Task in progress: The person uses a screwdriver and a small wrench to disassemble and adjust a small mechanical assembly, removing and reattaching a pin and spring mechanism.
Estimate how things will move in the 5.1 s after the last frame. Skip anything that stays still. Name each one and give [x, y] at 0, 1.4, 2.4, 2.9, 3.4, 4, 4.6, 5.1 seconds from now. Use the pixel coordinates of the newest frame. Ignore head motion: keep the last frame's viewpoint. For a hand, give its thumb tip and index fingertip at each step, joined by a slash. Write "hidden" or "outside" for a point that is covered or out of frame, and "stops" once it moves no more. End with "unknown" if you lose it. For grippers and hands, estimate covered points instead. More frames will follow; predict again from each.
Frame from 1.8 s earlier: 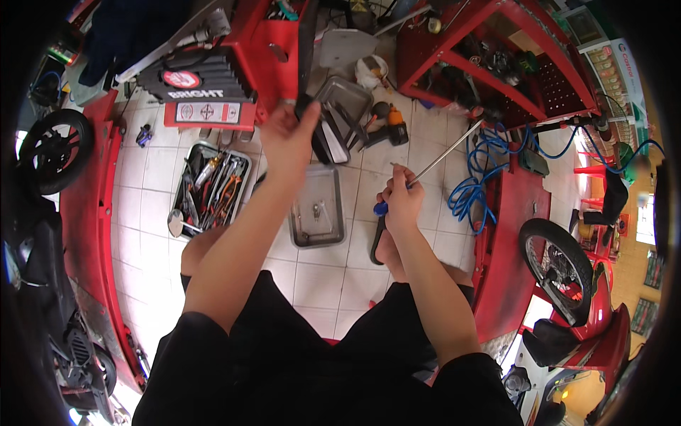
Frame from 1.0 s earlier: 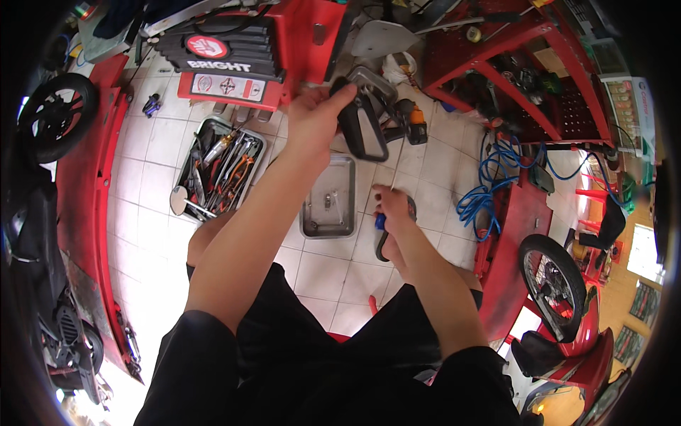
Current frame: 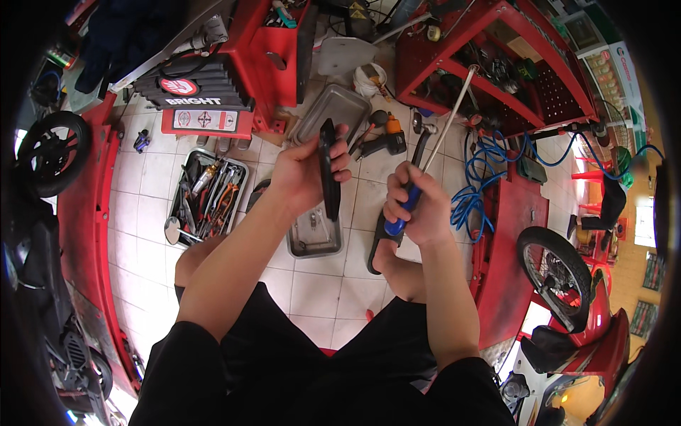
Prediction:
long blue-handled screwdriver: [436, 147] [441, 148] [412, 133] [340, 154] [397, 138] [394, 150] [401, 140] [344, 237]
black angular mirror head: [330, 170] [297, 214] [303, 236] stops
black mirror stem arm: [419, 149] [435, 141] [402, 141] [340, 186] [347, 161] [363, 171] [329, 175] [330, 165]
black-headed pivot pin with spring: [417, 120] [439, 106] [358, 139] [321, 157] [346, 153] [367, 165] [329, 141] [323, 126]
left hand: [320, 132]/[344, 130] [281, 199]/[292, 196] [299, 188]/[301, 185] [338, 167]/[339, 154] [346, 166]/[343, 148] [366, 185]/[365, 153] [332, 149]/[337, 136] [322, 137]/[319, 118]
right hand: [418, 166]/[406, 179] [417, 149]/[411, 171] [385, 151]/[386, 172] [329, 207]/[332, 216] [369, 179]/[368, 169] [380, 175]/[381, 179] [371, 172]/[366, 189] [333, 238]/[334, 237]

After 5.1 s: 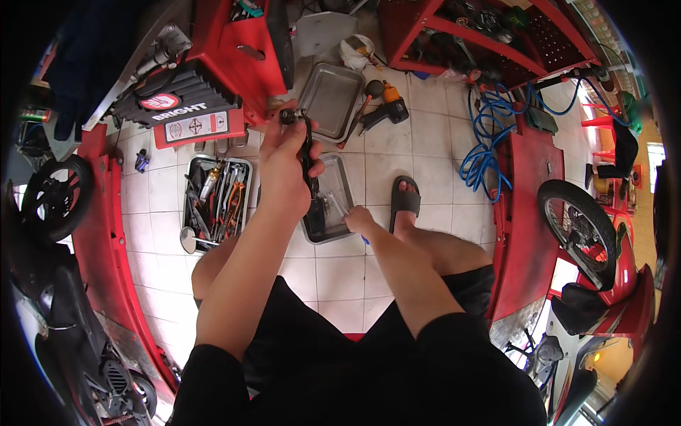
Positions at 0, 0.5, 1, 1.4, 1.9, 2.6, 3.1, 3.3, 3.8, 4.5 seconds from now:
long blue-handled screwdriver: [349, 216] [324, 207] [332, 184] [399, 138] [371, 144] [361, 159] [372, 157] [363, 158] [355, 193] [392, 148]
black mirror stem arm: [308, 152] [280, 154] [274, 152] [310, 163] [319, 166] [318, 170] [321, 167] [322, 166] [322, 169] [319, 161]
small silver wrench: [337, 207] [319, 206] [331, 191] [340, 141] [338, 145] [337, 151] [333, 150] [337, 150] [333, 149] [352, 143]
black-headed pivot pin with spring: [291, 115] [261, 129] [260, 117] [312, 120] [312, 123] [311, 124] [307, 124] [307, 127] [304, 127] [301, 119]
left hand: [292, 126]/[285, 107] [268, 134]/[268, 121] [273, 122]/[272, 108] [320, 137]/[318, 106] [321, 148]/[329, 117] [325, 149]/[329, 120] [324, 146]/[326, 119] [326, 145]/[324, 118] [316, 140]/[324, 123] [320, 138]/[321, 116]
right hand: [339, 220]/[339, 218] [325, 216]/[331, 214] [336, 197]/[341, 188] [359, 156]/[343, 144] [346, 166]/[340, 150] [347, 166]/[340, 150] [344, 168]/[337, 153] [348, 163]/[341, 149] [348, 162]/[344, 149] [365, 151]/[356, 163]

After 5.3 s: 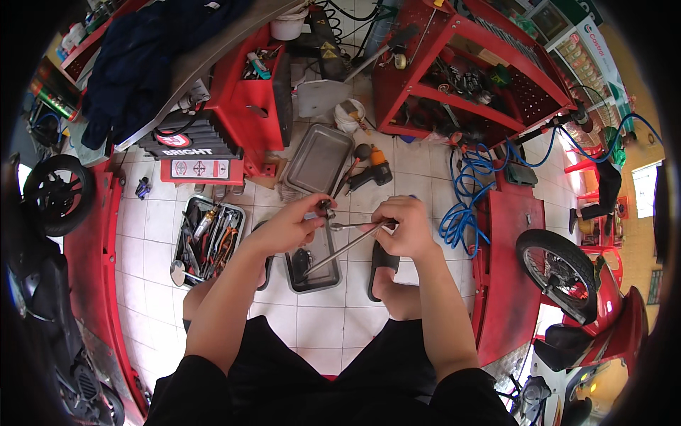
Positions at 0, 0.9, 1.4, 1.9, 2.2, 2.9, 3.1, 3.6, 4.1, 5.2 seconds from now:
long blue-handled screwdriver: [356, 241] [376, 189] [382, 190] [377, 191] [377, 190] [374, 188] [365, 190] [361, 191] [359, 192] [367, 185]
black mirror stem arm: [322, 215] [331, 204] [331, 203] [331, 202] [326, 202] [329, 209] [329, 211] [328, 213] [328, 214] [322, 208]
small silver wrench: [355, 226] [362, 193] [366, 193] [360, 191] [360, 194] [359, 195] [353, 196] [349, 198] [349, 198] [352, 191]
left hand: [323, 225]/[338, 206] [328, 209]/[333, 188] [331, 214]/[335, 190] [327, 214]/[333, 191] [312, 215]/[328, 190] [312, 225]/[328, 197] [312, 227]/[327, 198] [310, 229]/[325, 201] [309, 228]/[323, 203] [317, 219]/[326, 197]
right hand: [373, 223]/[379, 224] [349, 197]/[340, 206] [349, 197]/[345, 200] [346, 201]/[346, 204] [339, 207]/[338, 204] [345, 203]/[347, 222] [346, 203]/[346, 219] [341, 208]/[342, 222] [343, 206]/[344, 218] [343, 208]/[343, 210]

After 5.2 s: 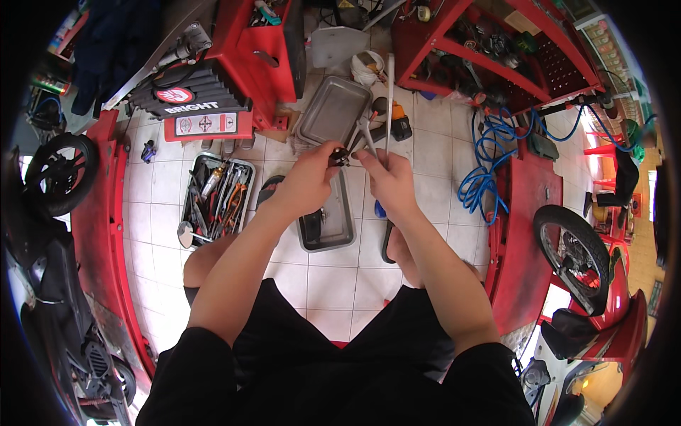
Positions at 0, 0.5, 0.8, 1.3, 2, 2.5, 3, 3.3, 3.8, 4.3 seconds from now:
long blue-handled screwdriver: [387, 136] [376, 139] [371, 157] [408, 139] [410, 129] [414, 133] [409, 136] [412, 134] [419, 135] [432, 129]
black mirror stem arm: [337, 161] [336, 183] [345, 199] [394, 184] [387, 187] [385, 190] [386, 188] [384, 192] [394, 182] [399, 175]
small silver wrench: [370, 143] [362, 150] [367, 151] [393, 134] [392, 143] [396, 143] [397, 144] [397, 143] [409, 138] [423, 127]
black-headed pivot pin with spring: [340, 155] [342, 147] [342, 143] [349, 144] [359, 160] [355, 160] [354, 159] [346, 154] [347, 152] [347, 172]
left hand: [332, 172]/[341, 148] [345, 152]/[355, 144] [338, 145]/[348, 142] [343, 147]/[353, 138] [349, 155]/[361, 165] [344, 146]/[356, 160] [342, 149]/[352, 157] [334, 140]/[341, 152] [337, 143]/[340, 155] [341, 169]/[342, 164]
right hand: [360, 161]/[361, 163] [353, 161]/[359, 156] [359, 163]/[363, 160] [392, 144]/[378, 154] [364, 157]/[363, 155] [368, 154]/[365, 153] [370, 152]/[366, 156] [369, 153]/[363, 154] [384, 141]/[379, 142] [397, 132]/[389, 134]

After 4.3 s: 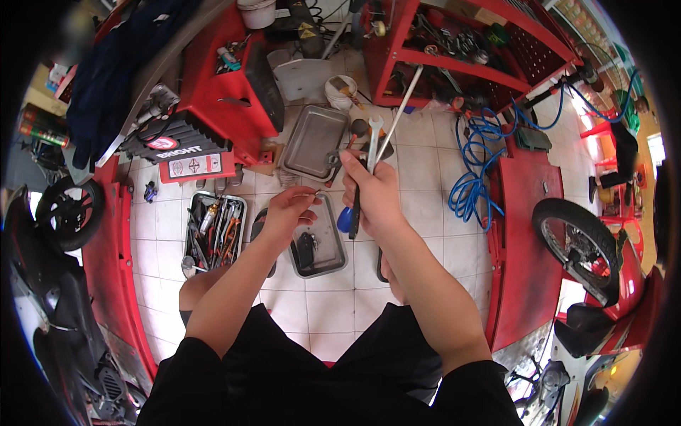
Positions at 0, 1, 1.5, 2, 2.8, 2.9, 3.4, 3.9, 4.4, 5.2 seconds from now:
long blue-handled screwdriver: [383, 146] [371, 146] [349, 159] [348, 155] [371, 153] [373, 161] [358, 233] [354, 211] [347, 178] [349, 142]
black mirror stem arm: [355, 197] [343, 204] [342, 214] [340, 212] [344, 207] [338, 205] [351, 254] [346, 238] [338, 214] [311, 196]
small silver wrench: [373, 146] [361, 149] [341, 161] [339, 162] [360, 166] [353, 175] [354, 224] [349, 205] [341, 178] [329, 155]
black-headed pivot pin with spring: [317, 199] [320, 240] [322, 255] stops
left hand: [311, 197]/[314, 193] [336, 265]/[333, 259] [298, 195]/[313, 198] [303, 190]/[299, 179] [302, 179]/[307, 172] [293, 175]/[300, 166] [268, 164]/[277, 156] [257, 164]/[264, 157] [277, 168]/[282, 160] [320, 212]/[325, 192]
right hand: [346, 156]/[342, 159] [337, 156]/[333, 162] [318, 175]/[319, 179] [318, 179]/[317, 183] [323, 186]/[323, 181] [322, 187]/[323, 178] [342, 233]/[348, 236] [335, 249]/[343, 250] [330, 184]/[327, 194] [323, 163]/[320, 168]

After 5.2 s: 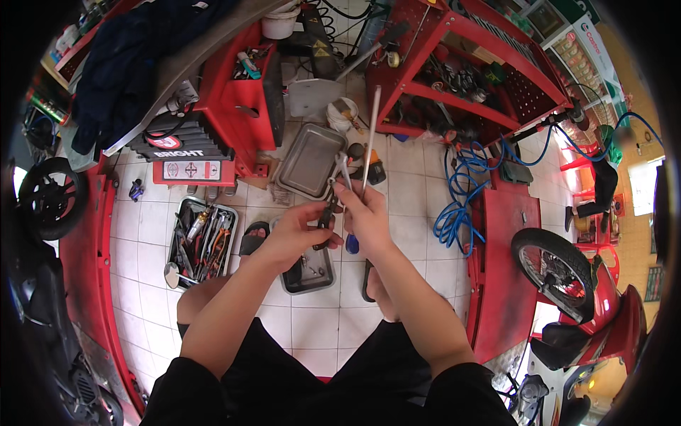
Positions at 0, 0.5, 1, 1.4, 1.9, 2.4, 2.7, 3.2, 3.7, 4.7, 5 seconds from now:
long blue-handled screwdriver: [367, 168] [366, 174] [348, 184] [335, 189] [383, 189] [380, 190] [361, 187] [342, 192] [313, 209] [323, 197] [319, 201]
black mirror stem arm: [326, 216] [304, 193] [277, 184] [297, 206] [303, 193] [304, 187] [288, 178] [281, 178] [278, 179] [288, 178] [300, 184]
small silver wrench: [347, 178] [337, 187] [327, 204] [333, 210] [341, 192] [344, 192] [326, 202] [317, 210] [310, 222] stops
left hand: [334, 232]/[340, 213] [309, 190]/[314, 188] [286, 176]/[279, 176] [315, 204]/[306, 196] [306, 200]/[306, 185] [299, 192]/[305, 176] [273, 178]/[283, 168] [269, 177]/[277, 161] [272, 175]/[279, 155] [280, 177]/[287, 155] [293, 182]/[302, 163]
right hand: [342, 185]/[335, 189] [342, 195]/[329, 200] [331, 216]/[324, 213] [330, 216]/[327, 208] [340, 202]/[329, 196] [346, 198]/[331, 197] [330, 212]/[316, 211] [320, 220]/[310, 217] [315, 234]/[307, 228] stops

